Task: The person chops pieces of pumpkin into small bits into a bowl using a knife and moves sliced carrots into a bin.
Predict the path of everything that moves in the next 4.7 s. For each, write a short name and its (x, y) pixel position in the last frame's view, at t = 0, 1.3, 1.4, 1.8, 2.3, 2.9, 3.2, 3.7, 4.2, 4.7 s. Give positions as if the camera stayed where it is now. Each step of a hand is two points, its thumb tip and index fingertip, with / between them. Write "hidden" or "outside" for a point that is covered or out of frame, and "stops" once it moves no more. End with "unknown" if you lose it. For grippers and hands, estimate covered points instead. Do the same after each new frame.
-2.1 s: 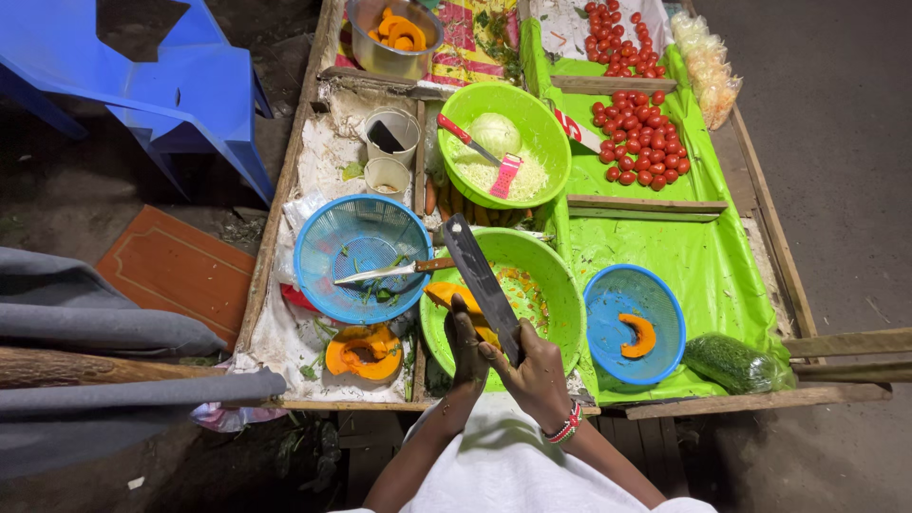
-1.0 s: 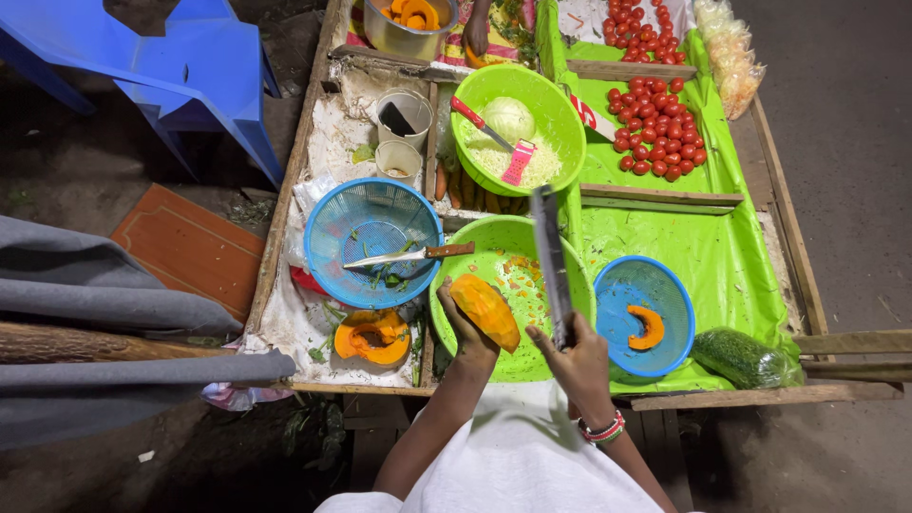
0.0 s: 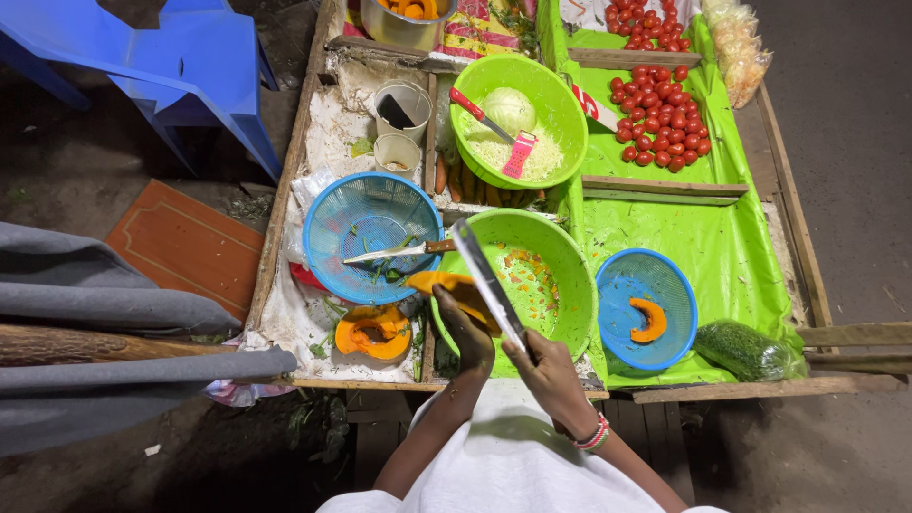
large knife with wooden handle: (492, 292) (505, 268) (501, 278) (498, 283) (509, 272) (503, 266) (494, 265) (496, 262) (496, 263) (504, 259)
peeled pumpkin slice: (453, 292) (476, 309) (473, 306) (472, 308) (479, 313) (474, 298) (476, 300) (476, 296) (478, 289) (478, 282)
left hand: (446, 304)/(438, 281) (494, 331)/(477, 307) (487, 324)/(480, 306) (512, 342)/(484, 327) (510, 330)/(486, 326) (510, 325)/(486, 317) (503, 323)/(484, 310) (500, 312)/(486, 299) (503, 304)/(492, 301) (496, 295)/(499, 304)
right hand: (506, 346)/(513, 353) (501, 346)/(526, 334) (500, 340)/(523, 335) (499, 344)/(524, 336) (499, 344)/(532, 334) (509, 327)/(522, 331) (504, 331)/(534, 323) (504, 324)/(527, 326) (505, 319)/(526, 327) (510, 315)/(524, 325)

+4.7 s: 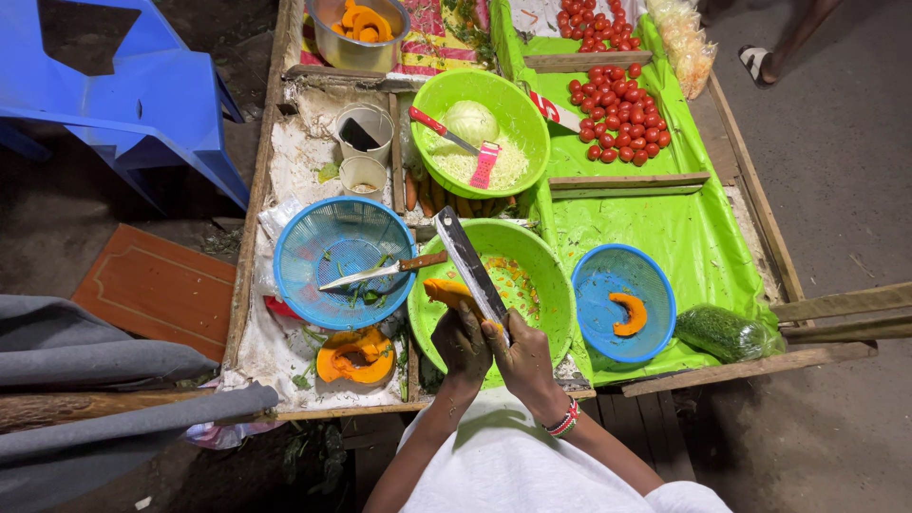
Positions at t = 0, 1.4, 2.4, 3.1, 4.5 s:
peeled pumpkin slice: (452, 295) (464, 316) (453, 315) (451, 312) (460, 335)
left hand: (470, 306)/(475, 315) (434, 300)/(464, 296) (471, 335)/(423, 305) (441, 314)/(454, 301) (427, 303)/(460, 301)
right hand: (484, 325)/(500, 333) (464, 356)/(501, 337) (467, 352)/(493, 338) (469, 342)/(495, 335) (521, 314)/(515, 322)

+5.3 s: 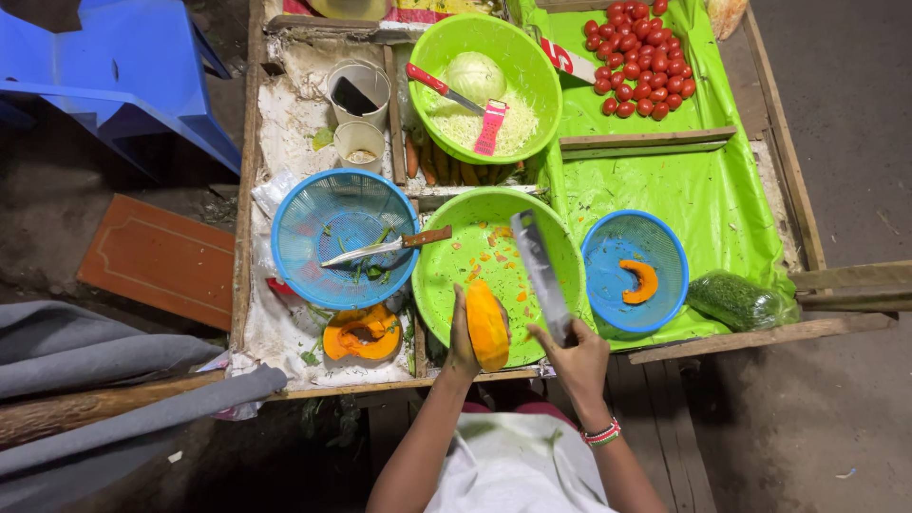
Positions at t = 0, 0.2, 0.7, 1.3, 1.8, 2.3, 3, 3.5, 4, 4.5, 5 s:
large knife with wooden handle: (543, 279) (560, 272) (516, 305) (507, 305) (497, 300) (594, 284) (652, 319) (651, 308) (653, 305) (661, 301) (626, 276)
peeled pumpkin slice: (486, 325) (494, 323) (506, 331) (500, 324) (469, 330) (479, 357) (634, 348) (638, 308) (627, 280) stops
left hand: (452, 288)/(496, 305) (463, 299)/(496, 307) (520, 342)/(492, 313) (497, 327)/(511, 343) (448, 311)/(476, 328) (449, 329)/(481, 325) (625, 318)/(629, 329) (599, 310)/(606, 318) (608, 303)/(599, 304) (599, 313)/(596, 316) (587, 299)/(594, 300)
right hand: (531, 325)/(563, 338) (537, 324)/(558, 336) (512, 357)/(545, 349) (510, 349)/(531, 351) (533, 321)/(531, 338) (576, 319)/(583, 337) (649, 350)/(650, 352) (636, 320)/(648, 330) (637, 315)/(646, 326) (641, 311)/(648, 315) (607, 304)/(624, 302)

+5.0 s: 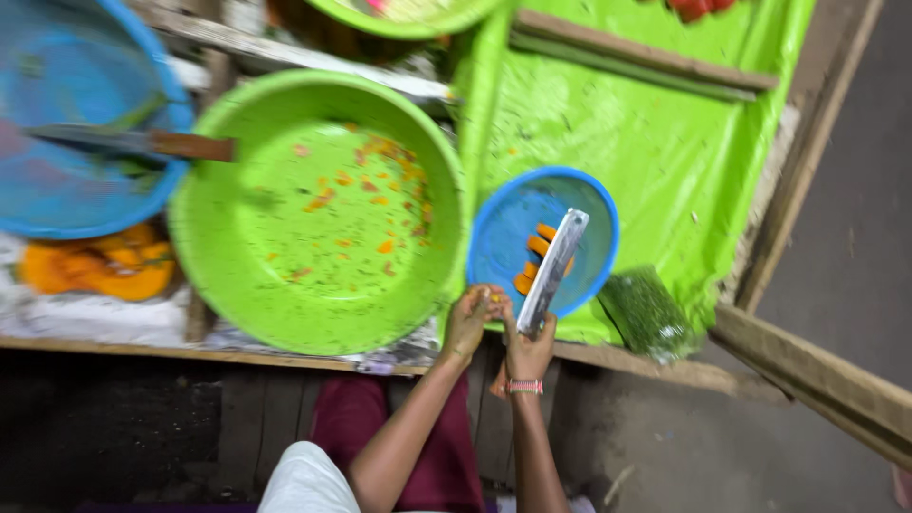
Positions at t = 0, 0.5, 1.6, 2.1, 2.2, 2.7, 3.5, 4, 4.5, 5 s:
large knife with wooden handle: (551, 275) (431, 255) (395, 229) (397, 190) stops
unpeeled pumpkin wedge: (94, 271) (94, 271) (136, 228) (171, 264) (174, 264) (114, 252) outside outside outside outside
unpeeled pumpkin chunk: (125, 245) (125, 245) (125, 245) (173, 207) (181, 208) (203, 231) outside outside outside outside
left hand: (488, 291)/(498, 290) (320, 315)/(306, 288) (144, 239)/(153, 237) (173, 282)/(189, 268) (175, 280)/(185, 270) (123, 259)/(113, 229) outside outside outside outside
right hand: (506, 312)/(529, 313) (390, 305)/(416, 309) (376, 255)/(391, 255) (218, 222)/(262, 205) (215, 221)/(261, 215) (250, 256)/(287, 248) outside outside outside outside

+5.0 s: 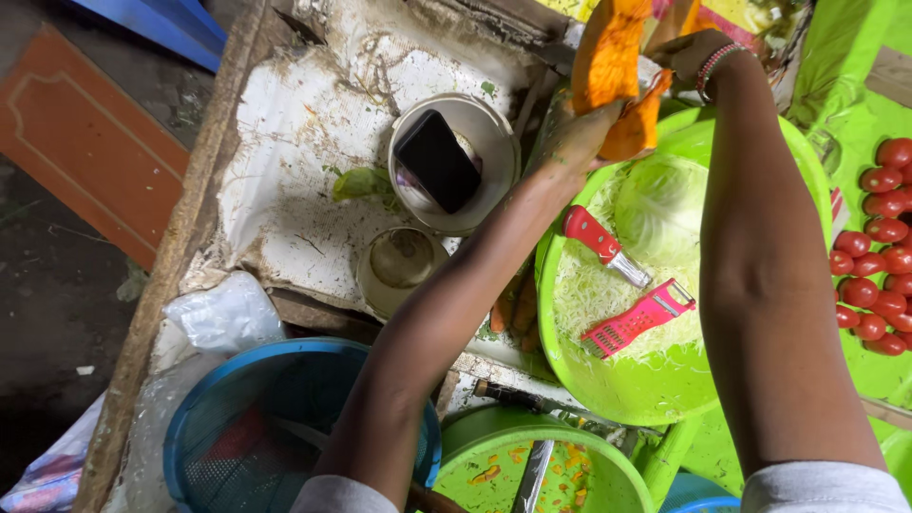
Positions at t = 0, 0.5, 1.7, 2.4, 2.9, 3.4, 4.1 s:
large knife with wooden handle: (533, 477) (533, 477) (542, 437) outside outside outside outside
unpeeled pumpkin wedge: (617, 74) (588, 252) outside outside outside outside outside
unpeeled pumpkin chunk: (684, 20) (882, 113) stops
left hand: (622, 104)/(615, 96) (597, 282)/(578, 241) outside outside outside outside outside
right hand: (664, 50)/(663, 51) (661, 312)/(648, 296) (517, 475)/(537, 475) outside outside outside outside

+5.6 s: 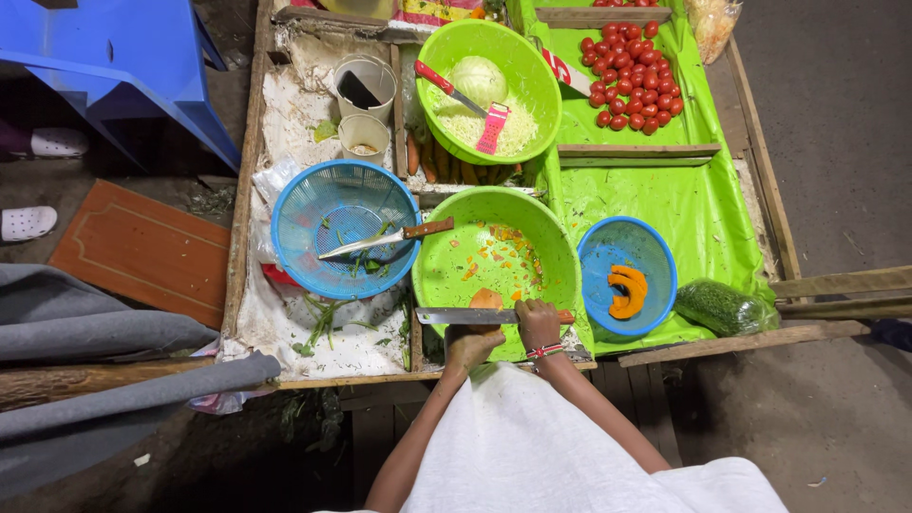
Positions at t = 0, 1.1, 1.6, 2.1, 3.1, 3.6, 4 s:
large knife with wooden handle: (473, 316) (471, 317) (537, 277) (466, 312) (464, 313) (576, 309) (529, 299)
unpeeled pumpkin wedge: (484, 302) (488, 297) (487, 312) (486, 303) (481, 301) (472, 304) (455, 311)
left hand: (508, 334)/(507, 333) (477, 323)/(491, 310) (500, 333)/(476, 314) (484, 329)/(488, 326) (498, 327)/(491, 333) (489, 320)/(474, 317) (474, 313)/(469, 313)
right hand: (522, 314)/(521, 314) (526, 313)/(521, 311) (565, 304)/(564, 305) (522, 317)/(519, 317) (516, 315)/(515, 316) (583, 312)/(582, 317) (543, 336)/(555, 322)

